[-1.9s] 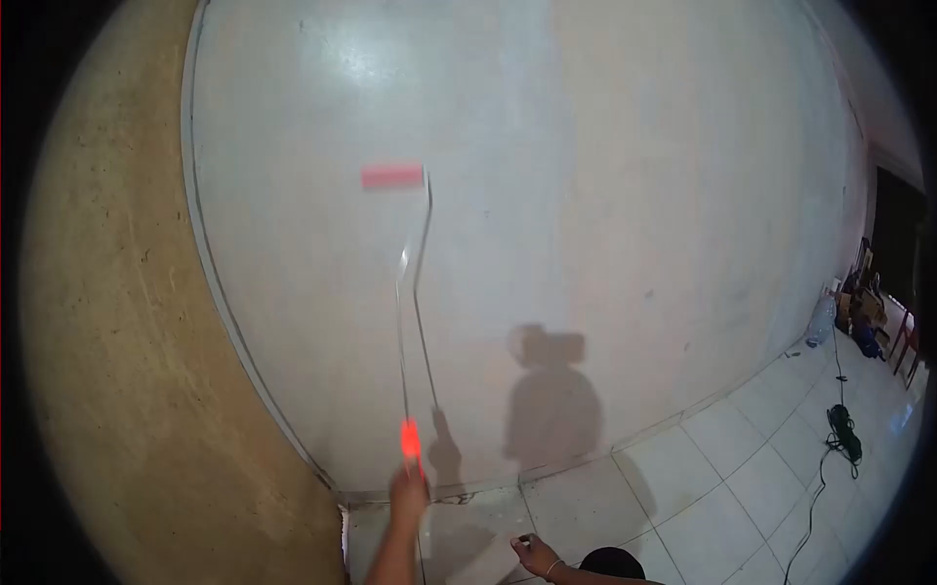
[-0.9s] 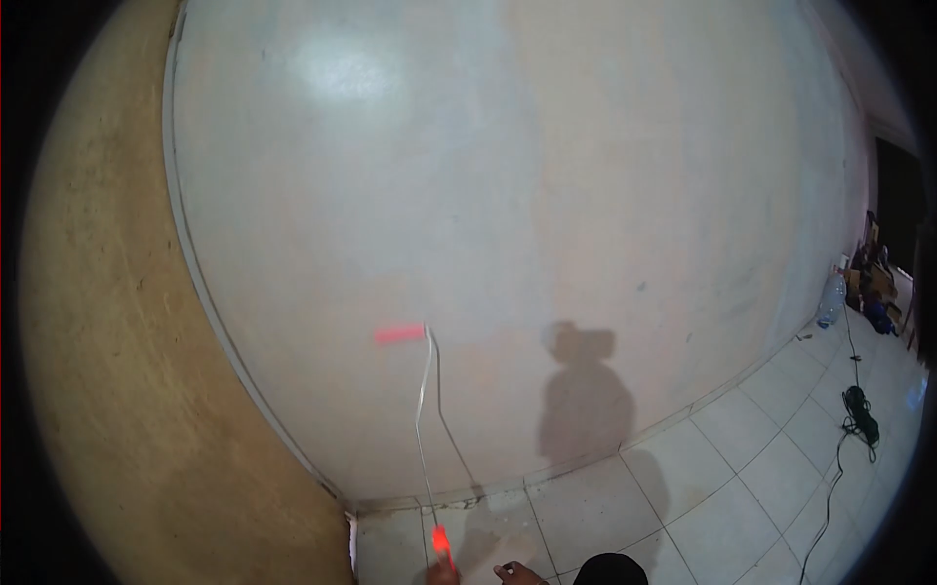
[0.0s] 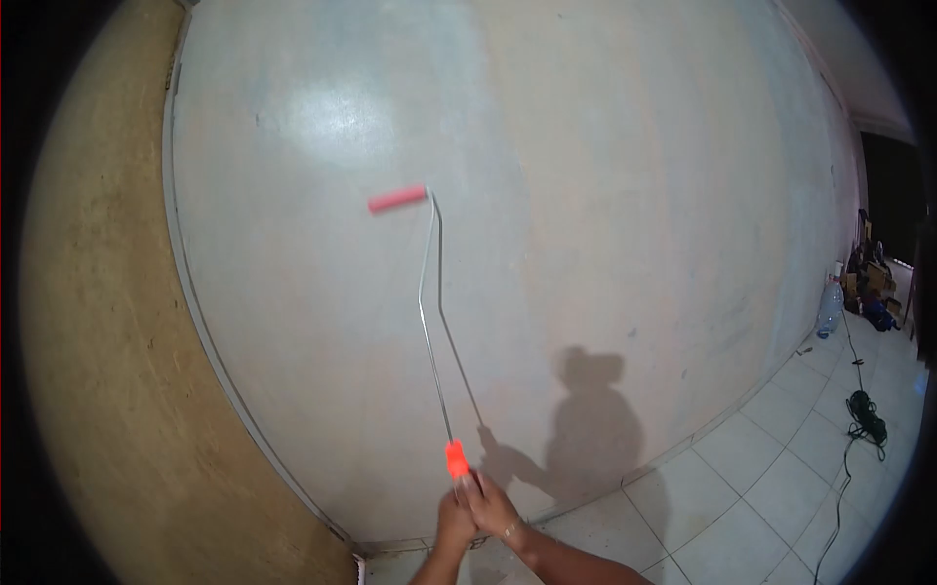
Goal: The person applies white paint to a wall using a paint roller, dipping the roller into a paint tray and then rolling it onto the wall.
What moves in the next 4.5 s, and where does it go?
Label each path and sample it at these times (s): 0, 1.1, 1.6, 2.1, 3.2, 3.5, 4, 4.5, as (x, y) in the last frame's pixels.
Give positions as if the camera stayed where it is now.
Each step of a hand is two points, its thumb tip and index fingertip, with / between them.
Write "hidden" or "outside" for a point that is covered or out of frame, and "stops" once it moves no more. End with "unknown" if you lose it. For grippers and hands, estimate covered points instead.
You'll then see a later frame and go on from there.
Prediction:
long paint roller with pink sleeve and orange grip: (422, 310) hidden hidden (473, 330) (418, 335) (403, 235) (398, 174) (409, 150)

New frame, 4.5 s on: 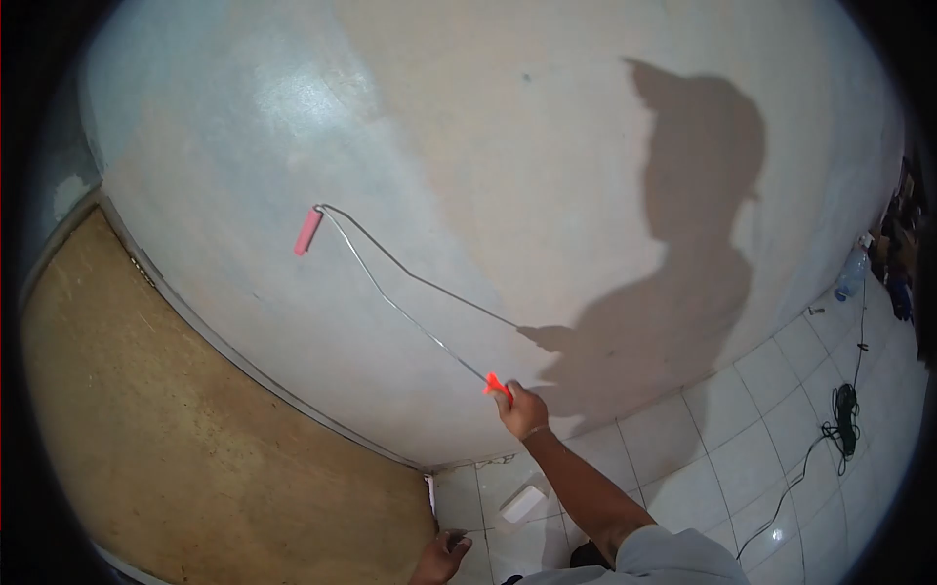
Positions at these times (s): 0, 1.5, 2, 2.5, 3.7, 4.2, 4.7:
long paint roller with pink sleeve and orange grip: (388, 300) outside outside outside (754, 565) (815, 499) (855, 436)
right hand: (496, 391)/(506, 392) outside unknown

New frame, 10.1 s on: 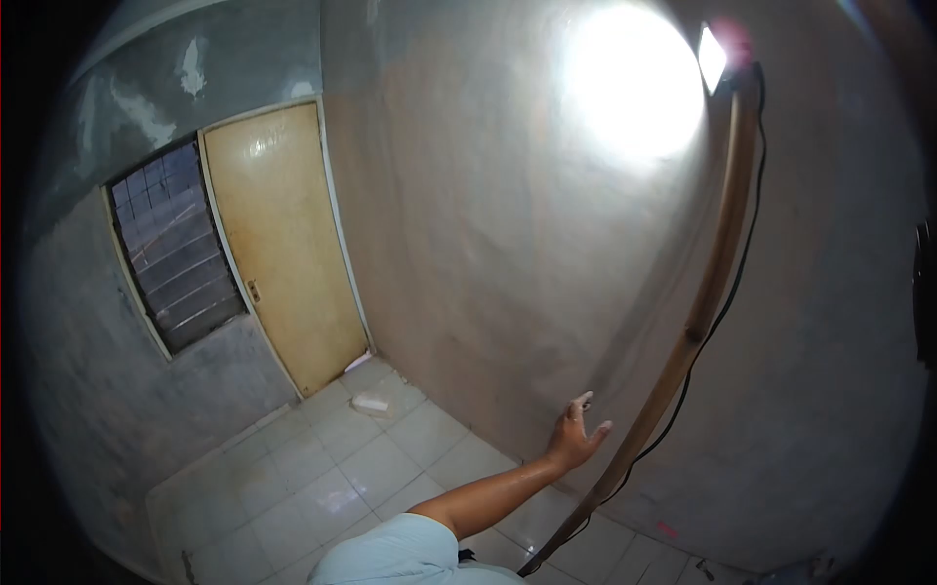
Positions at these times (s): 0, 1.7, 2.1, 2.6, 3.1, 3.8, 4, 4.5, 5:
long paint roller with pink sleeve and orange grip: hidden (639, 507) (537, 449) (383, 448) (359, 427) (363, 387) (364, 382) (358, 398) (353, 405)
bamboo pole with corded work light: (698, 325) (698, 325) (698, 325) (687, 375) (626, 333) (568, 306) (569, 306) (596, 323) (597, 332)
left hand: (608, 424)/(587, 395) (374, 475)/(376, 469) (495, 531)/(501, 532) (374, 504)/(377, 510) (353, 473)/(357, 478) (347, 438)/(353, 438) (343, 433)/(351, 434) (339, 452)/(347, 451) (334, 460)/(344, 457)
right hand: (585, 575)/(584, 583) (556, 561)/(556, 568) (468, 541)/(476, 538) (664, 424)/(680, 411) (625, 407)/(631, 412) (588, 409)/(596, 417) (588, 406)/(594, 412) (594, 408)/(603, 412) (597, 414)/(603, 413)

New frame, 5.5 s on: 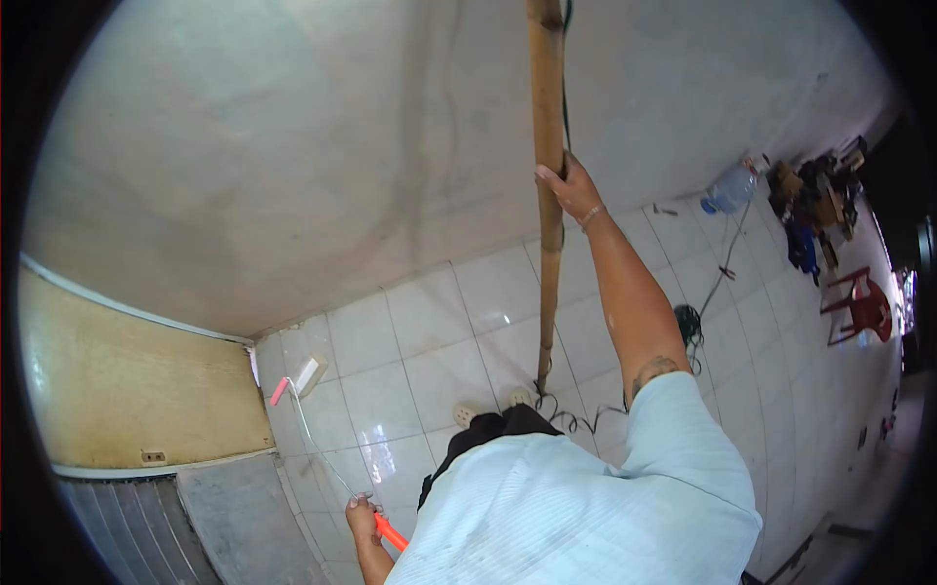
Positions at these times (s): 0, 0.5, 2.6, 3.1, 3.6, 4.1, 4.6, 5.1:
long paint roller with pink sleeve and orange grip: (312, 442) (312, 440) hidden (335, 420) (268, 438) (267, 423) (291, 395) (278, 388)
bamboo pole with corded work light: (550, 175) (569, 211) hidden (601, 48) (291, 337) stops
right hand: (537, 169)/(544, 157) (556, 171)/(577, 161) unknown

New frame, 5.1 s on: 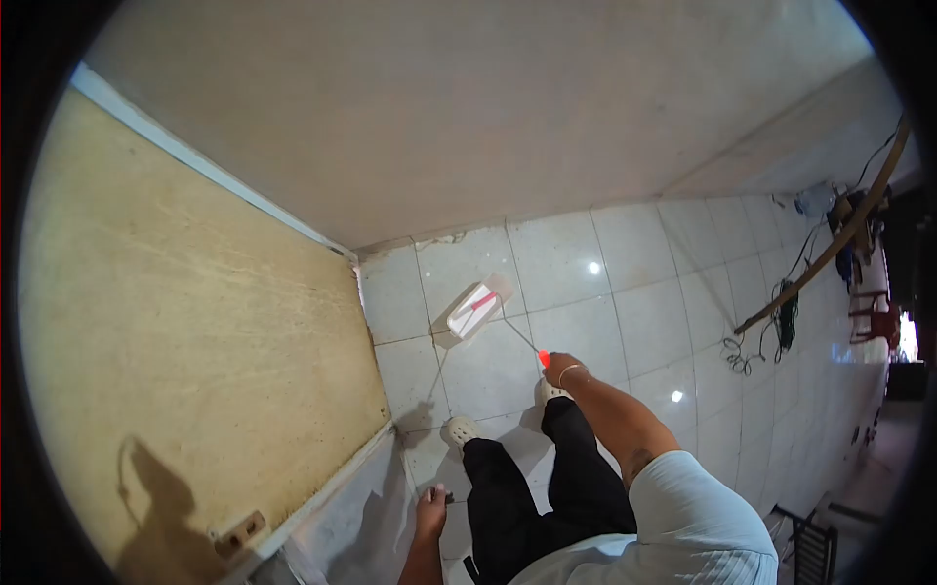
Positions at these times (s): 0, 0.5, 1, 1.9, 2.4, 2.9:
long paint roller with pink sleeve and orange grip: (512, 328) (494, 316) (494, 316) (519, 324) (511, 328) (498, 318)
left hand: (437, 489)/(444, 497) (423, 510)/(421, 514) (424, 494)/(425, 498) (434, 494)/(430, 489) (441, 495)/(440, 498) (438, 496)/(436, 499)
right hand: (545, 371)/(552, 366) (528, 348)/(529, 348) (526, 350)/(527, 350) (557, 378)/(563, 367) (536, 357)/(537, 355) (520, 338)/(521, 338)

